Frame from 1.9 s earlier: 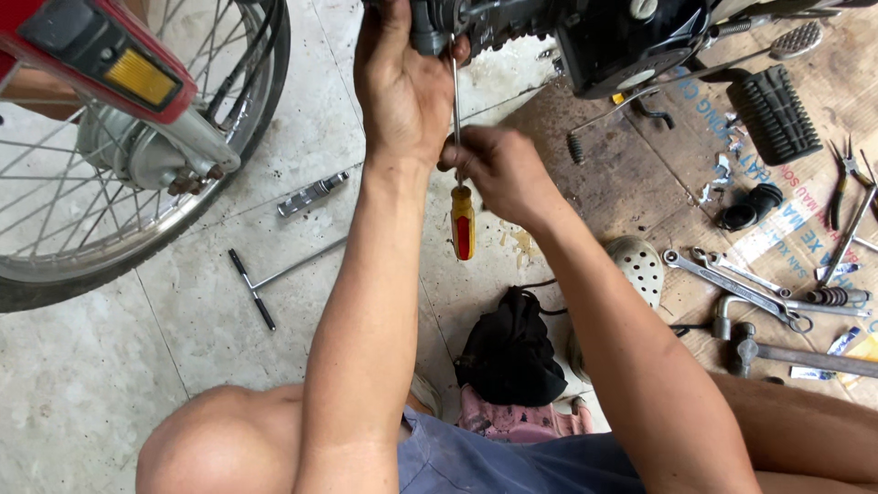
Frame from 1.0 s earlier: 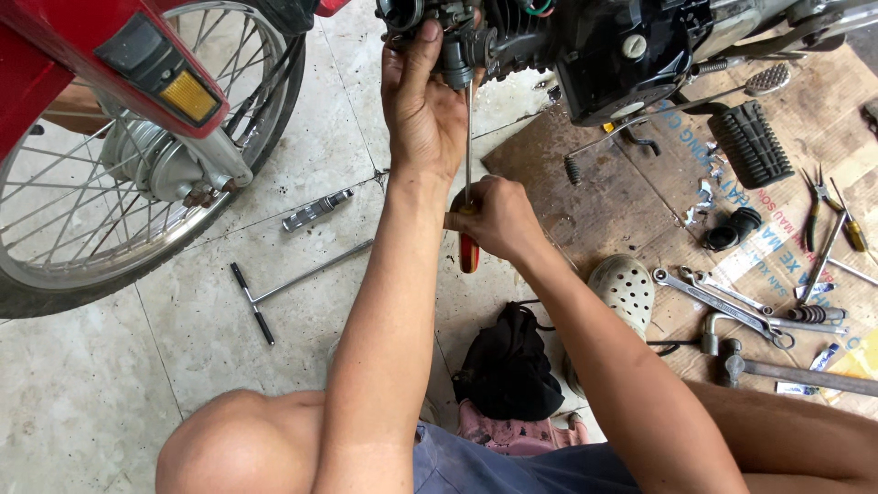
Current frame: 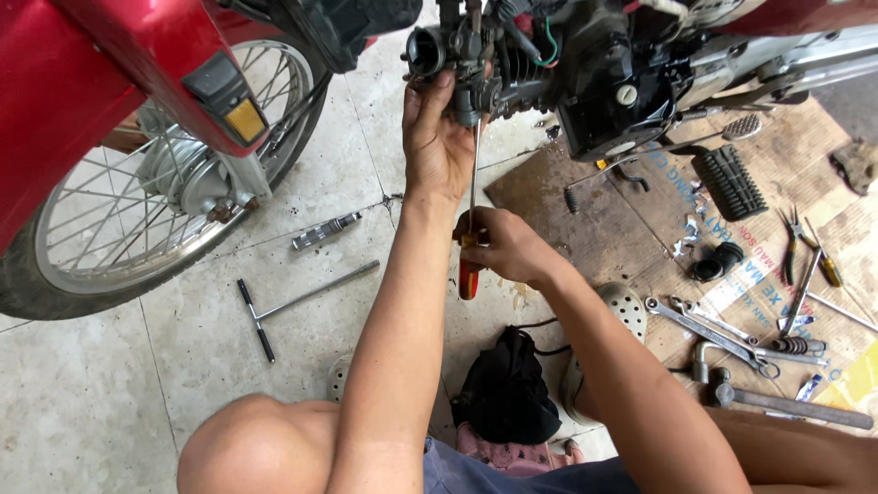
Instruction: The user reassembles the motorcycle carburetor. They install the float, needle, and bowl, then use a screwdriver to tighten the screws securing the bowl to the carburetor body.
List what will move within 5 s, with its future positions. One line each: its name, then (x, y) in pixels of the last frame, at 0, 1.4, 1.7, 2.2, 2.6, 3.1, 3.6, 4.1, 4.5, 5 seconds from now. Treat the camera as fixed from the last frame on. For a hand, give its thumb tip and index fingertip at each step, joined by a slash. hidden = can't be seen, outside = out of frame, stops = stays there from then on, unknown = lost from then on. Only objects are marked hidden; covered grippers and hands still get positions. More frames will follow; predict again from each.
screwdriver with yellow and red handle: (471, 231) (478, 232) (481, 232) (476, 228) (474, 234) (477, 229) (469, 237) (471, 240) (478, 263) (485, 306)
grey metal carburetor bowl: (460, 93) (457, 98) (460, 96) (459, 96) (461, 99) (459, 98) (454, 107) (454, 122) (443, 117) (439, 122)
left hand: (452, 85)/(444, 64) (451, 84)/(442, 68) (451, 84)/(442, 67) (451, 82)/(443, 67) (451, 80)/(440, 71) (451, 85)/(437, 71) (450, 115)/(435, 81) (451, 131)/(434, 84) (448, 142)/(430, 87) (443, 147)/(421, 84)
right hand: (466, 258)/(472, 246) (463, 253)/(473, 237) (462, 259)/(471, 235) (467, 225)/(471, 221) (465, 215)/(466, 212) (467, 209)/(465, 204) (458, 214)/(467, 208) (457, 222)/(464, 215) (466, 248)/(470, 242) (471, 295)/(474, 293)

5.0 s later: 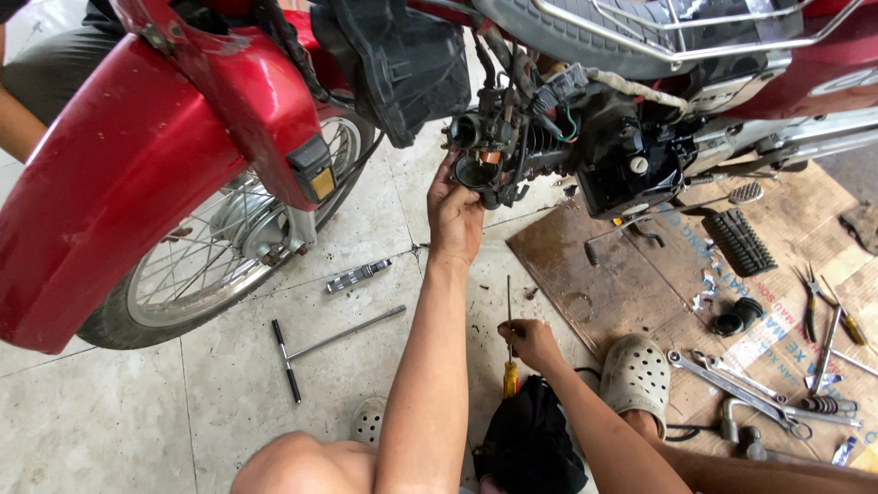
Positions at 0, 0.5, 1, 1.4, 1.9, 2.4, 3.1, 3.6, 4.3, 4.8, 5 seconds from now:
grey metal carburetor bowl: (479, 176) (489, 172) (489, 168) (472, 166) (461, 162) (485, 167) (515, 165) (514, 174) (516, 182) (514, 189) (521, 181)
left hand: (482, 196)/(464, 144) (476, 196)/(461, 150) (479, 187)/(462, 145) (481, 183)/(461, 138) (480, 189)/(458, 141) (491, 172)/(458, 153) (495, 169)/(464, 164) (488, 168)/(458, 161) (482, 181)/(446, 172) (487, 172)/(462, 170) (484, 165)/(464, 162)
right hand: (497, 334)/(500, 333) (511, 329)/(510, 331) (515, 204)/(504, 211) (510, 182)/(502, 175) (512, 175)/(503, 170) (515, 173)/(499, 178) (492, 195)/(483, 197) (490, 208)/(480, 206) stops

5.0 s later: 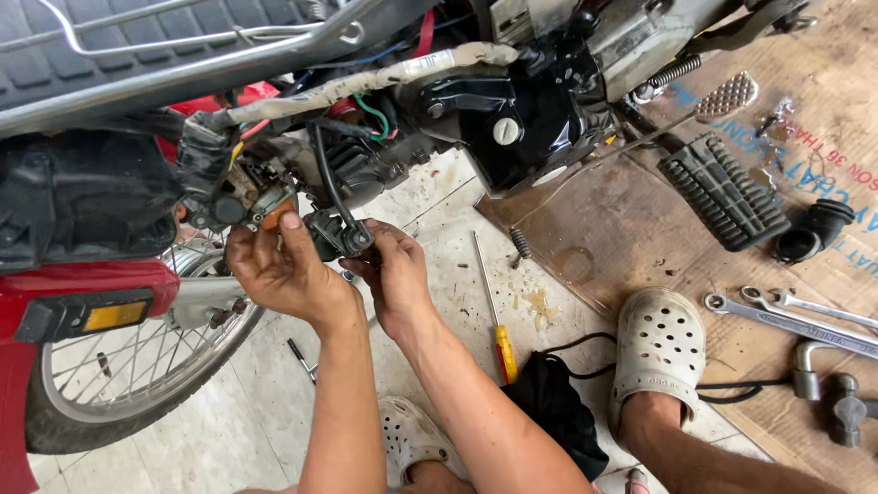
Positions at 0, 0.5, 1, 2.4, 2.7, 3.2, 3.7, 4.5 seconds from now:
grey metal carburetor bowl: (333, 233) (336, 234) (335, 238) (322, 248) (313, 257) (316, 256) (316, 256) (285, 258)
orange carburetor float: (276, 214) (277, 215) (279, 219) (281, 221) (267, 231) (297, 218) (264, 226) hidden
left hand: (295, 220)/(261, 232) (297, 218)/(262, 230) (304, 219)/(261, 230) (308, 229)/(272, 237) (285, 234)/(265, 236) (312, 228)/(286, 227) (282, 227)/(263, 230) (294, 224)/(261, 230)
right hand: (372, 233)/(360, 235) (377, 231)/(364, 233) (378, 233)/(365, 235) (394, 234)/(386, 237) (394, 233)/(389, 235) (414, 240)/(413, 244) (503, 323)/(507, 314) (276, 250)/(262, 243)

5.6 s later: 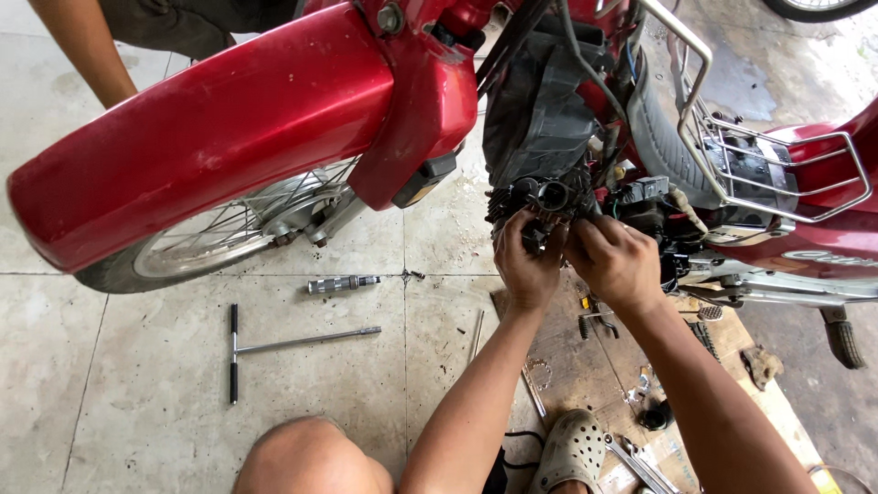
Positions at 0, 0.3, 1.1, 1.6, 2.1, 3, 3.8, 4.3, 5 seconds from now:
grey metal carburetor bowl: (535, 236) (536, 234) (535, 236) (533, 236) (532, 243) (530, 244) (530, 242) (520, 251) (552, 258)
orange carburetor float: hidden hidden (549, 217) (552, 219) (548, 222) (546, 221) (549, 222) (521, 231) (522, 231)
left hand: (562, 229)/(535, 218) (568, 228)/(534, 212) (569, 228)/(535, 216) (569, 228)/(534, 214) (561, 237)/(531, 218) (559, 239)/(529, 222) (565, 234)/(535, 218) (539, 244)/(516, 222) (553, 228)/(542, 223)
right hand: (570, 239)/(575, 239) (579, 252)/(585, 251) (589, 255)/(588, 255) (583, 252)/(582, 252) (582, 250)/(582, 251) (579, 249)/(581, 250) (578, 249)/(580, 251) (588, 254)/(587, 256) (605, 263)/(603, 267)

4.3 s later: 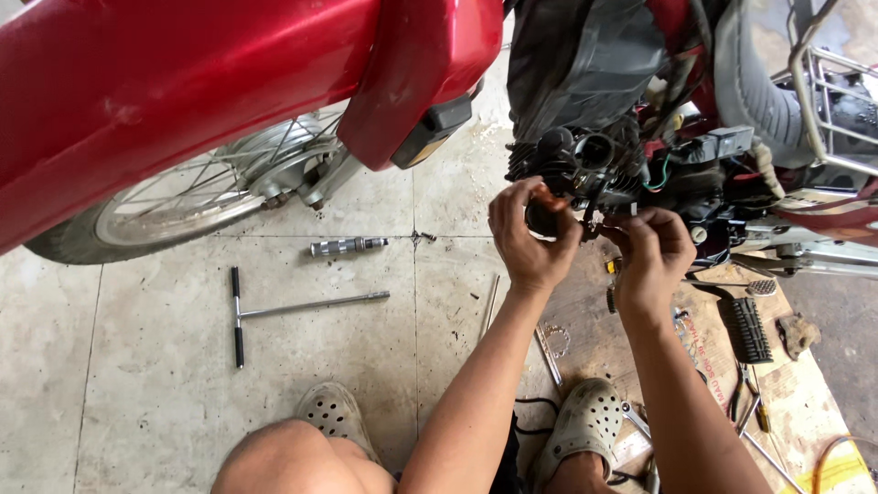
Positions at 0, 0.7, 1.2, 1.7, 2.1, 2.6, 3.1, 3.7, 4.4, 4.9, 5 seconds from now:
grey metal carburetor bowl: (546, 220) (615, 244) stops
thin metal float pin: hidden (649, 221) (651, 222) (646, 223) (647, 222) (643, 224) (642, 224) (635, 229) (631, 229) stops
left hand: (569, 213)/(543, 186) (588, 194)/(574, 187) (588, 193)/(578, 188) (586, 188)/(579, 186) (585, 190)/(579, 189) (578, 187)/(574, 192) (584, 189)/(575, 194) (585, 189)/(583, 190) (599, 195)/(583, 184) (593, 192)/(580, 185) (592, 191)/(580, 185)
right hand: (628, 225)/(627, 227) (649, 234)/(645, 239) (652, 236)/(649, 239) (644, 239)/(643, 242) (645, 237)/(643, 240) (644, 238)/(643, 241) (642, 240)/(642, 243) (634, 244)/(633, 247) stops

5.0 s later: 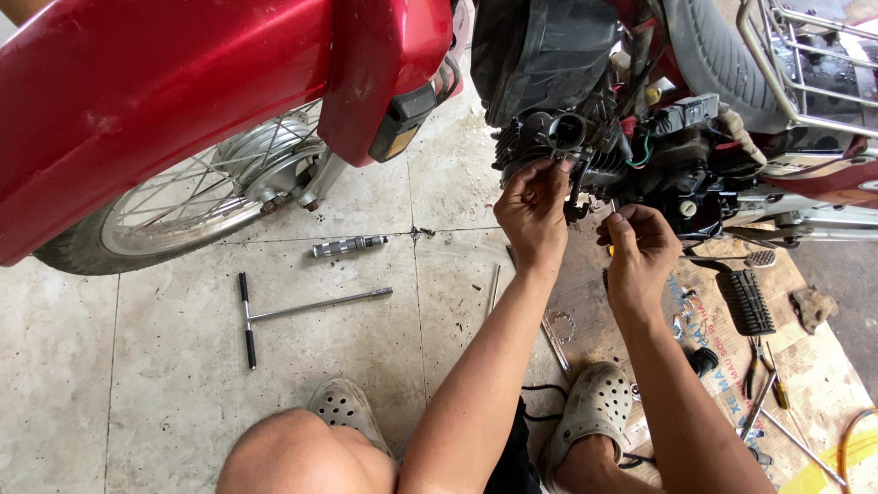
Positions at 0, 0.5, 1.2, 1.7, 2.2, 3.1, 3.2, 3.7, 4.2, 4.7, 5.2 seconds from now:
orange carburetor float: hidden hidden (476, 212) (480, 209) (478, 211) (461, 208) (461, 206) (461, 197) (461, 188) (471, 193) (510, 183)
small float needle valve: hidden hidden (500, 196) (508, 202) hidden hidden hidden (488, 198) (550, 165) (548, 159) hidden
left hand: (570, 171)/(558, 167) (561, 181)/(553, 173) (506, 205)/(498, 203) (506, 214)/(504, 211) (505, 218)/(507, 205) (485, 207)/(486, 194) (478, 202)/(479, 191) (427, 214)/(428, 214) (472, 202)/(454, 180) (494, 216)/(472, 192) (519, 206)/(498, 177)
right hand: (615, 221)/(615, 226) (610, 220)/(609, 223) (527, 259)/(529, 265) (521, 221)/(524, 214) (519, 208)/(520, 204) (544, 167)/(553, 173) (535, 177)/(540, 184) (492, 211)/(489, 205) (548, 173)/(557, 176) (547, 167)/(554, 171) (551, 163)/(565, 171)

